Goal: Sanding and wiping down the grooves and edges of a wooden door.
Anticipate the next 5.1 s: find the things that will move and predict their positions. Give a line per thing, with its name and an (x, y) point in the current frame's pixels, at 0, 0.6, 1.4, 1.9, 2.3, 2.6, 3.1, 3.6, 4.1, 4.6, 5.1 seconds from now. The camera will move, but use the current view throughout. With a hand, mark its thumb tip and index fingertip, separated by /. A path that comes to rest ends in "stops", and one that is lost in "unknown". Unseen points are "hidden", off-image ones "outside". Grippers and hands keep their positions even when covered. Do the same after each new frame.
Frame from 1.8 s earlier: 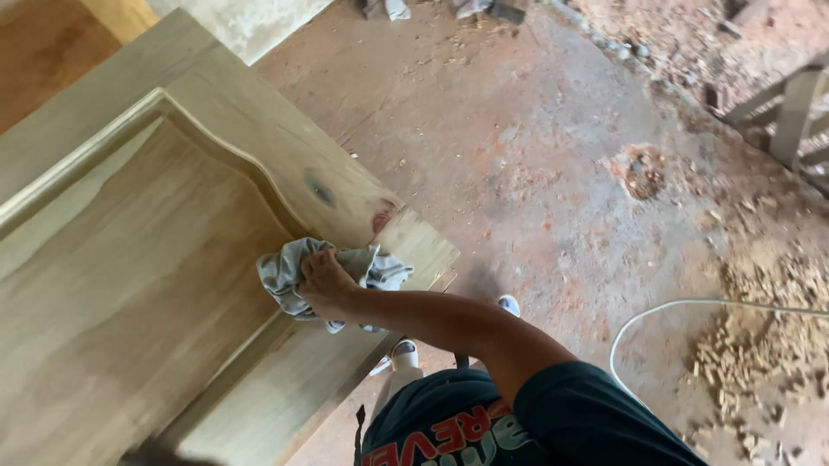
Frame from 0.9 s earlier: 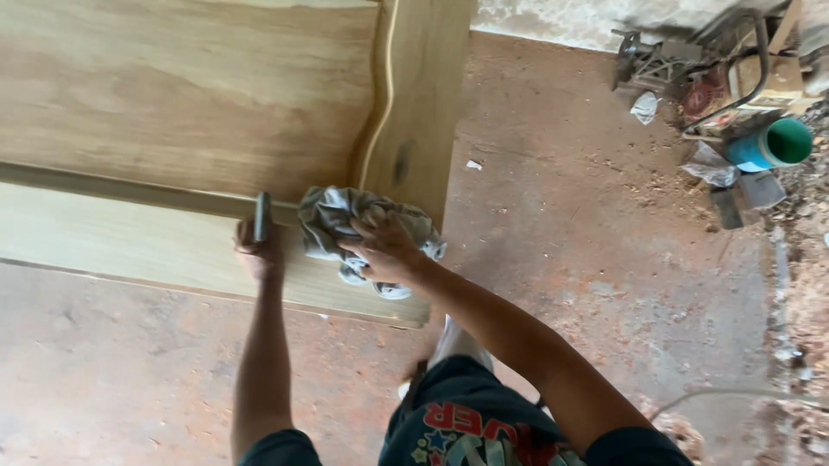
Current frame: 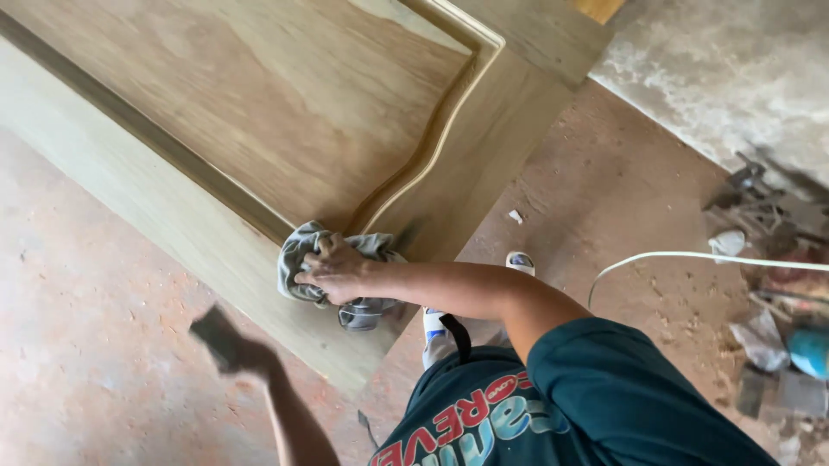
grey cloth rag: (337, 272) outside (384, 172) (404, 124) (413, 122) outside (483, 66) (499, 68) (511, 67) stops
folded dark grey sandpaper: (218, 335) (308, 426) outside outside outside outside (332, 268) (339, 273) (368, 231) (381, 213) (382, 234)
left hand: (201, 311)/(189, 291) (337, 442)/(338, 456) outside outside outside outside (341, 256)/(335, 254) (327, 273)/(325, 255) (353, 228)/(352, 217) (371, 212)/(371, 201) (373, 235)/(372, 213)
right hand: (330, 290)/(304, 280) outside (411, 177)/(377, 173) (389, 138)/(354, 120) (434, 155)/(403, 151) outside (464, 97)/(452, 64) (470, 93)/(462, 59) (467, 91)/(464, 56) (471, 88)/(465, 57) (470, 86)/(464, 53)

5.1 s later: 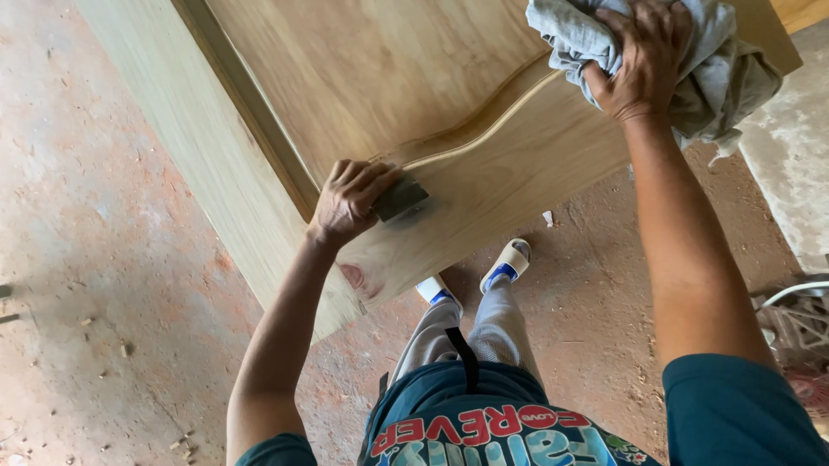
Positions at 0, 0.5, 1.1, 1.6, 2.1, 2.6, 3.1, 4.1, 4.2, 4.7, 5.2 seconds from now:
grey cloth rag: (654, 58) (648, 52) (643, 49) (643, 43) (646, 37) (644, 40) (644, 45) stops
folded dark grey sandpaper: (402, 197) (404, 187) (370, 194) (402, 182) (444, 159) (410, 180) (367, 193) (468, 161) (467, 161) (381, 200) (347, 209)
left hand: (391, 192)/(400, 168) (442, 232)/(394, 172) (359, 201)/(356, 177) (390, 192)/(393, 160) (431, 173)/(430, 142) (409, 195)/(404, 160) (357, 202)/(355, 175) (454, 172)/(456, 147) (457, 169)/(458, 145) (380, 204)/(383, 191) (341, 213)/(338, 195)

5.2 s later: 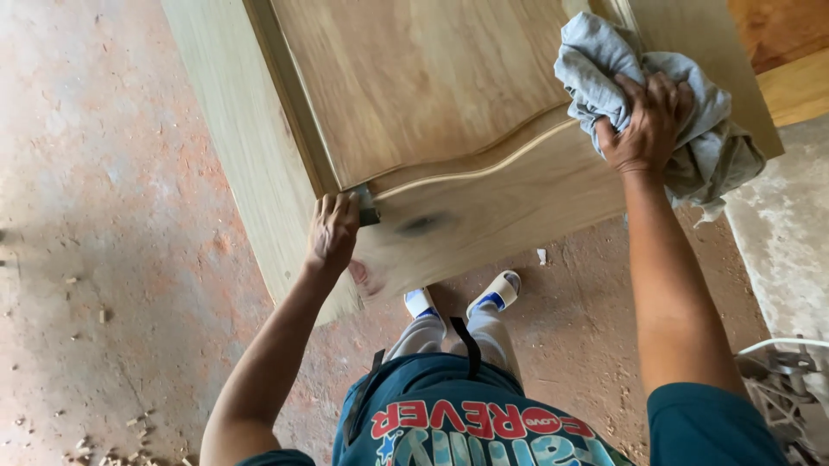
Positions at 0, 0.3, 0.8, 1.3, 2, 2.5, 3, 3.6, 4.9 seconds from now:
grey cloth rag: (654, 110) (655, 106) (654, 108) (655, 110) (653, 101) (647, 109) (646, 113) (655, 111) (726, 78)
folded dark grey sandpaper: (364, 206) (410, 204) (365, 201) (486, 182) (435, 156) (361, 198) (459, 186) (505, 157) (614, 119)
left hand: (358, 209)/(359, 191) (405, 219)/(412, 197) (361, 213)/(365, 188) (475, 184)/(479, 170) (436, 165)/(428, 158) (371, 201)/(359, 199) (444, 183)/(447, 181) (485, 163)/(489, 158) (599, 126)/(607, 112)
right hand: (602, 112)/(621, 73) (602, 111)/(621, 74) (601, 112)/(621, 73) (605, 118)/(624, 74) (603, 123)/(620, 76) (601, 128)/(614, 83) (602, 127)/(614, 84) (606, 124)/(618, 82) (692, 97)/(711, 54)

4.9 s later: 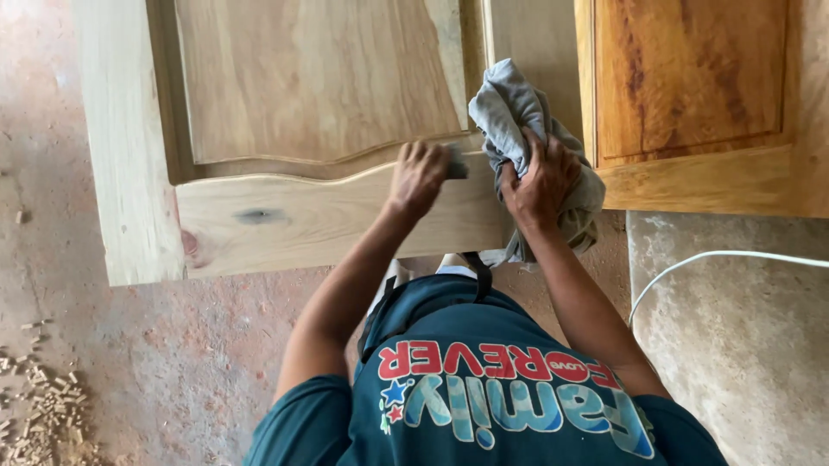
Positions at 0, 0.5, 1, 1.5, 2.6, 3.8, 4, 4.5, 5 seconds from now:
grey cloth rag: (534, 155) (534, 158) (532, 160) (535, 159) (338, 137) (384, 67) (329, 157) (529, 123) (299, 99)
folded dark grey sandpaper: (452, 163) (363, 174) (360, 179) (375, 168) (159, 340) (121, 291) (121, 292) (112, 284) (142, 274)
left hand: (440, 166)/(445, 155) (353, 177)/(358, 171) (349, 178)/(358, 175) (361, 177)/(370, 171) (156, 336)/(158, 337) (120, 282)/(119, 290) (116, 290)/(117, 301) (106, 286)/(116, 292) (145, 276)/(114, 255)
right hand: (509, 163)/(523, 130) (507, 167)/(523, 132) (508, 170)/(523, 133) (508, 171)/(523, 136) (277, 139)/(269, 97) (387, 98)/(391, 67) (261, 190)/(282, 146) (525, 121)/(549, 109) (249, 78)/(313, 52)

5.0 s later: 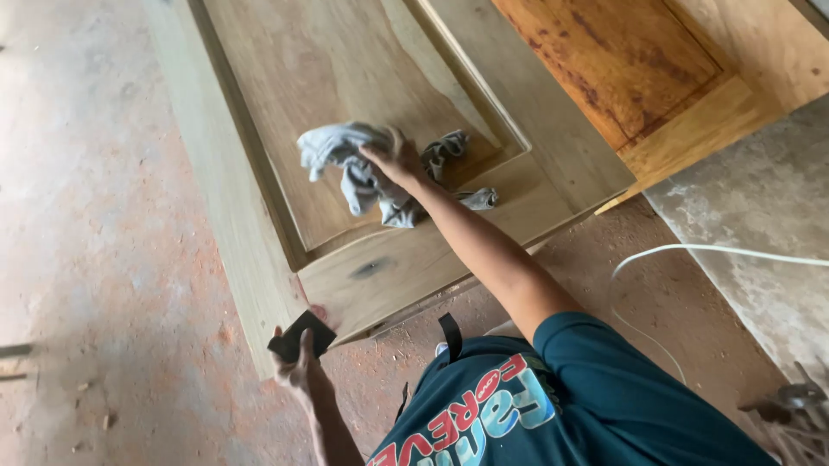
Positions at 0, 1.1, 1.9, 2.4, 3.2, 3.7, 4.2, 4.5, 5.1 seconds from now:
grey cloth rag: (378, 168) (439, 104) stops
folded dark grey sandpaper: (302, 338) (542, 263) (407, 179) (502, 141) (511, 128) (518, 127) (536, 107) (538, 106) (518, 73)
left hand: (307, 335)/(276, 330) (553, 253)/(495, 248) (416, 167)/(407, 165) (501, 133)/(493, 134) (514, 138)/(510, 138) (527, 136)/(513, 133) (533, 118)/(521, 113) (533, 116)/(524, 113) (520, 77)/(507, 79)
right hand: (362, 145)/(386, 127) (536, 183)/(527, 152) (528, 160)/(515, 151) (522, 122)/(508, 104) (513, 120)/(499, 107) (504, 104)/(495, 94) (501, 76)/(485, 55) (497, 67)/(482, 52) outside

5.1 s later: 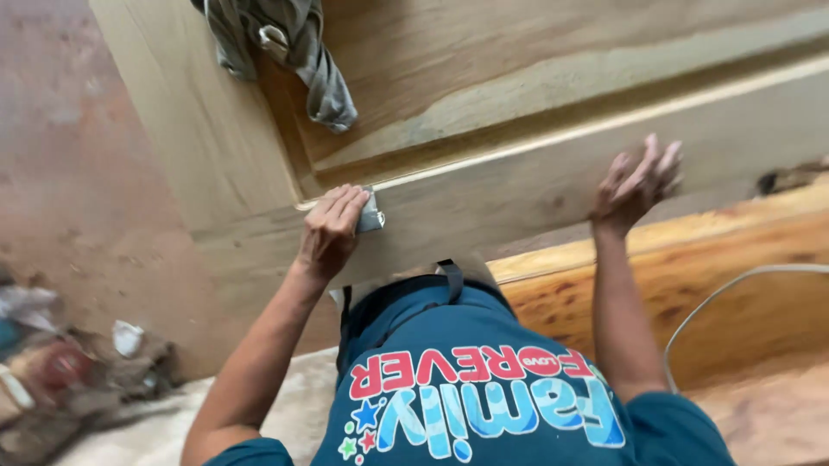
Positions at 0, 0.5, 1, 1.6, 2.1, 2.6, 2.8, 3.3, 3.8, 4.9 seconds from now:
folded dark grey sandpaper: (370, 211) (564, 159) (335, 215) (416, 196) (462, 194) (383, 205) (498, 176) (421, 190) (619, 146) (550, 157)
left hand: (364, 211)/(366, 192) (545, 148)/(540, 148) (330, 212)/(331, 199) (406, 187)/(408, 175) (451, 184)/(450, 171) (383, 195)/(391, 186) (491, 168)/(494, 157) (413, 189)/(433, 178) (595, 141)/(607, 137) (533, 156)/(558, 139)
right hand: (626, 160)/(649, 142) (623, 150)/(660, 126) (654, 135)/(681, 114) (656, 140)/(674, 118) (661, 140)/(680, 119) (661, 139)/(682, 118) (659, 139)/(686, 115) (651, 138)/(687, 115) (649, 141)/(688, 115) (687, 134)/(731, 105)

